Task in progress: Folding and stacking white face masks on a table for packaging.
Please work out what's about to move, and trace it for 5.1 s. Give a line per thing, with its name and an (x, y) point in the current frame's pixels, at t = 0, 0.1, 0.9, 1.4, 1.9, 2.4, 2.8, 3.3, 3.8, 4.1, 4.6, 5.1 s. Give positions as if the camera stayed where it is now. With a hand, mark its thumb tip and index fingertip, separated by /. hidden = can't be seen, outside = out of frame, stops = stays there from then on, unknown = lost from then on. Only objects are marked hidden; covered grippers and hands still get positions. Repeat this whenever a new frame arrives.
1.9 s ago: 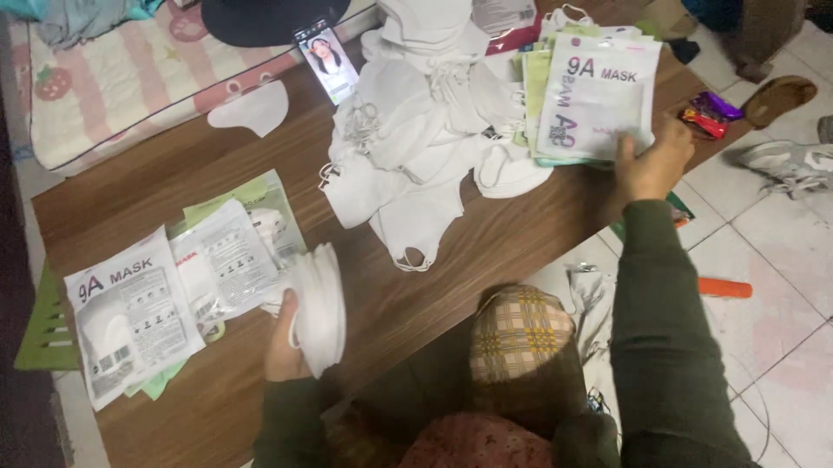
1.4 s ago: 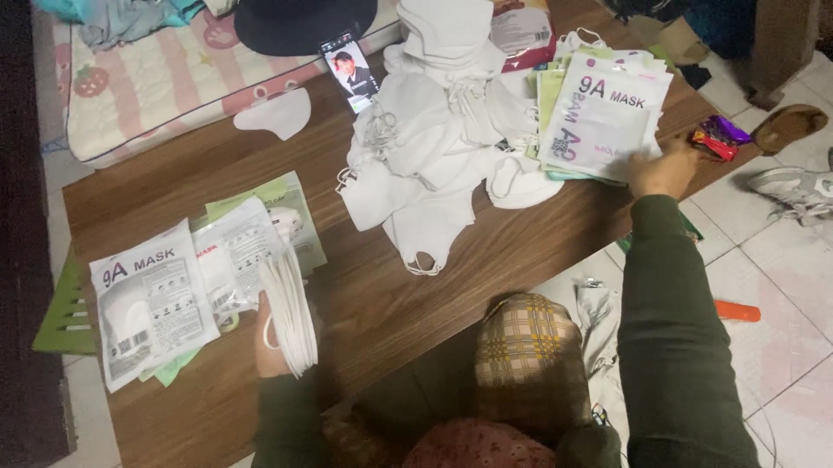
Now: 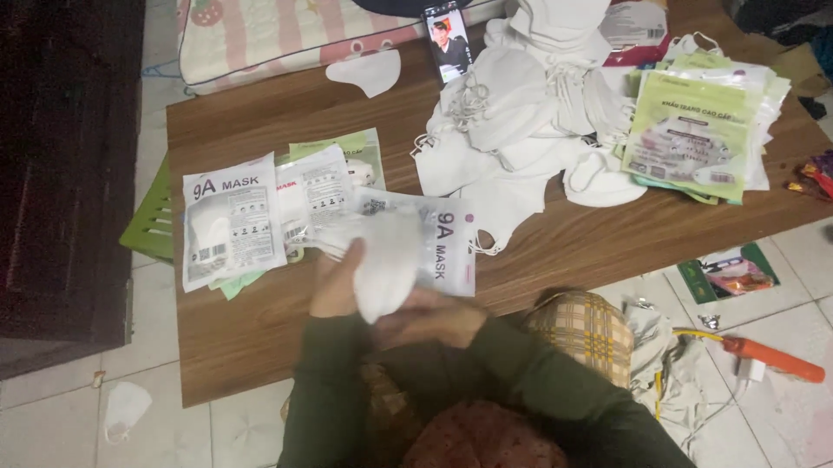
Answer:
stack of folded white masks: (384, 264) (410, 265) (534, 212) (454, 259) (449, 281) (455, 291) (447, 282) (414, 294) (408, 311) hidden hidden hidden
white 9A MASK plastic pouch: (423, 242) (423, 242) (403, 243) (397, 252) (381, 281) (381, 286) (380, 288) (433, 293) (425, 311) (299, 197) (281, 201) (277, 209)
white face mask: (502, 208) (502, 208) (502, 208) (502, 208) (502, 208) (502, 208) (502, 208) (502, 208) (502, 208) (502, 208) (474, 214) (449, 248)
left hand: (358, 241)/(353, 234) (400, 247)/(383, 238) (467, 268)/(435, 237) (451, 269)/(440, 249) (409, 273)/(415, 280) (432, 293)/(421, 268) (444, 296)/(438, 263) (490, 332)/(494, 298) (392, 314)/(382, 303) (281, 255)/(276, 229) (294, 268)/(289, 219) (405, 243)/(397, 230)
right hand: (396, 319)/(378, 297) (452, 299)/(413, 250) (542, 215)/(543, 202) (465, 259)/(471, 235) (462, 276)/(461, 261) (456, 290)/(450, 270) (453, 301)/(442, 290) (477, 290)/(470, 285) (423, 313)/(409, 283) (480, 214)/(480, 198) (498, 214)/(504, 189) (473, 234)/(471, 227)

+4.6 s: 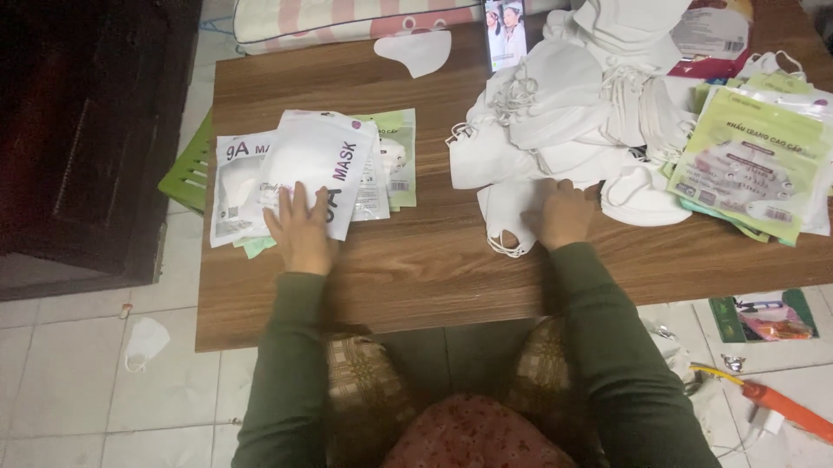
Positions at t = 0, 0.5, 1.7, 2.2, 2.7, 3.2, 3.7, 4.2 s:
white face mask: (512, 212) (478, 242) (434, 239) (445, 239) (447, 264) (425, 265) (395, 263) (383, 250)
white face mask: hidden hidden (496, 254) (471, 261) (464, 280) hidden hidden hidden
small bunch of white masks: (484, 159) (484, 159) (484, 159) (484, 159) (484, 159) (484, 159) (465, 160) (489, 235)
left hand: (321, 240)/(322, 191) (435, 232)/(428, 216) (424, 234)/(438, 225) (434, 238)/(450, 233) (443, 246)/(449, 239) (438, 259)/(445, 256) (429, 255)/(436, 252) (404, 239)/(408, 235)
right hand: (535, 214)/(546, 189) (506, 231)/(505, 224) (520, 229)/(520, 217) (484, 234)/(487, 228) (478, 252)/(478, 243) (479, 225)/(478, 221) (492, 183)/(486, 167) (516, 222)/(503, 209)

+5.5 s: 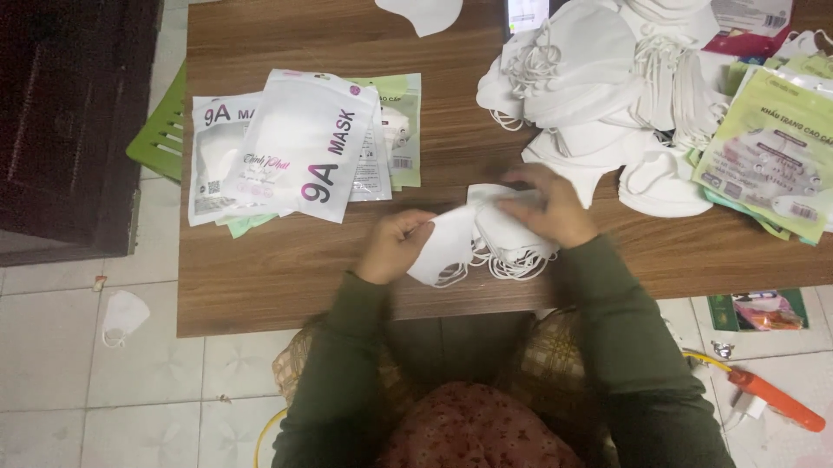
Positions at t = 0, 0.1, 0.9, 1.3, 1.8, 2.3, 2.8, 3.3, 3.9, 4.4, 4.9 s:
small bunch of white masks: (513, 230) (531, 221) stops
white face mask: (501, 214) (452, 249) (443, 221) (442, 225) (443, 225) (445, 226) (443, 223) hidden hidden hidden hidden
white face mask: hidden hidden hidden hidden hidden (526, 213) (530, 220) (468, 242) (456, 237) stops
left hand: (428, 225)/(437, 219) (435, 230)/(446, 225) (414, 204)/(422, 199) (417, 204)/(422, 200) (416, 205)/(422, 201) (417, 208)/(423, 202) (418, 209)/(424, 202) (431, 213)/(438, 207) stops
right hand: (501, 207)/(505, 179) (474, 235)/(476, 201) (505, 217)/(501, 196) (508, 215)/(506, 193) (513, 215)/(514, 192) (535, 211)/(539, 193) (535, 200)/(539, 189) (477, 221)/(481, 211) (483, 215)/(486, 201) (532, 214)/(531, 185) (534, 214)/(534, 191)

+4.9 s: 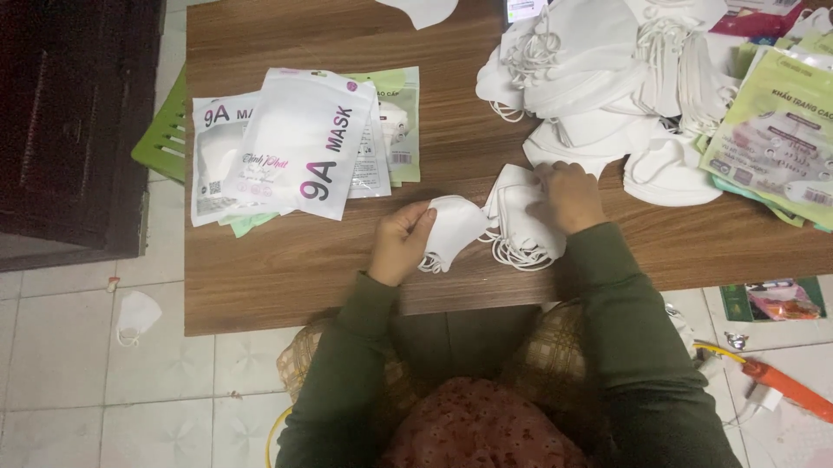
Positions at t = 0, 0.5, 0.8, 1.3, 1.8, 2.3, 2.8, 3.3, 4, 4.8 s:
white face mask: (526, 211) (528, 214) (483, 235) (465, 244) (457, 231) (456, 231) (456, 231) (457, 230) (450, 225) hidden
white face mask: hidden hidden hidden hidden hidden hidden hidden (530, 208) (533, 205) (476, 230)
right hand: (536, 206)/(536, 182) (534, 189)/(534, 180) (486, 209)/(489, 198) (468, 218)/(471, 211) (485, 211)/(492, 193) (530, 206)/(535, 181) (535, 205)/(538, 181) (537, 203)/(537, 188) (539, 187)/(538, 174) (486, 208)/(488, 202)

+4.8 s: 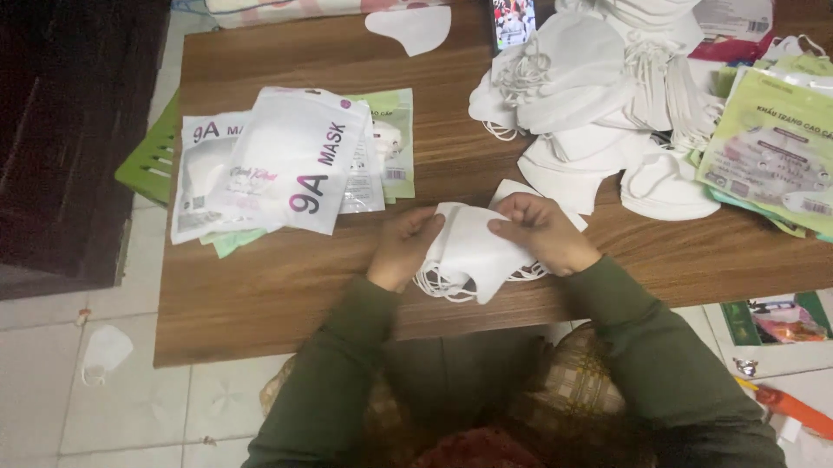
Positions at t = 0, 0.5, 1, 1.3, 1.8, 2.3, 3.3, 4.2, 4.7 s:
white face mask: (482, 250) (476, 251) (470, 247) (468, 248) (459, 239) (452, 237) hidden hidden hidden
white face mask: hidden hidden hidden hidden hidden (527, 218) (477, 252) (469, 240) (474, 242)
left hand: (443, 216)/(444, 212) (447, 218)/(453, 213) (451, 214)/(458, 209) (452, 214)/(455, 210) (438, 218)/(440, 206) (431, 217)/(432, 197) (447, 212)/(452, 205) (452, 225)/(451, 195) (458, 234)/(479, 214)
right hand: (491, 227)/(493, 221) (481, 224)/(485, 219) (475, 216)/(480, 215) (475, 216)/(480, 214) (491, 210)/(492, 207) (535, 217)/(538, 192) (481, 228)/(485, 220) (472, 229)/(482, 204) (479, 237)/(482, 224)

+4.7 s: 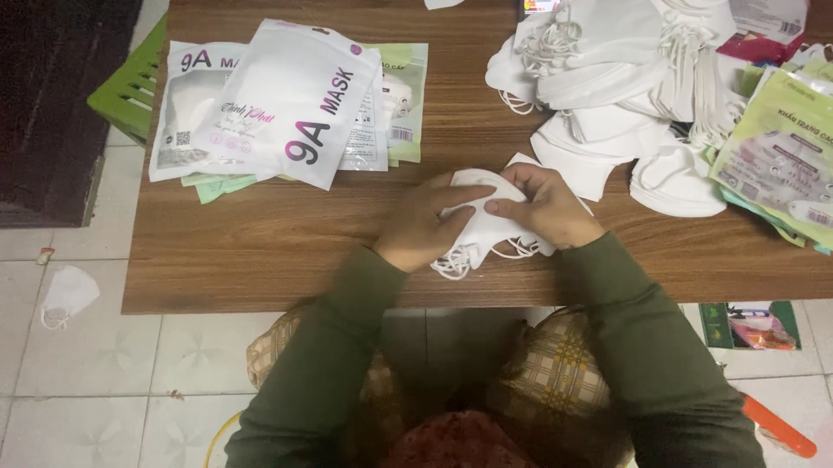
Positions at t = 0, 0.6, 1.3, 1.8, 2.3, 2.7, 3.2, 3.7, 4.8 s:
white face mask: (482, 217) (459, 197) (458, 194) (466, 197) (460, 198) (458, 197) (454, 186) hidden hidden
white face mask: hidden hidden hidden hidden (536, 204) (535, 207) (518, 206) (461, 191) (460, 195)
left hand: (468, 207)/(492, 188) (431, 193)/(452, 181) (448, 175)/(452, 168) (451, 180)/(454, 176) (448, 179)/(451, 175) (445, 177)/(447, 172) (458, 171)/(453, 167) (445, 165)/(439, 159) (447, 167)/(439, 168)
right hand: (486, 213)/(491, 200) (533, 190)/(540, 170) (537, 194)/(537, 177) (543, 191)/(539, 172) (541, 196)/(537, 174) (539, 193)/(536, 178) (532, 172)/(527, 164) (538, 166)/(536, 155) (533, 196)/(534, 170)

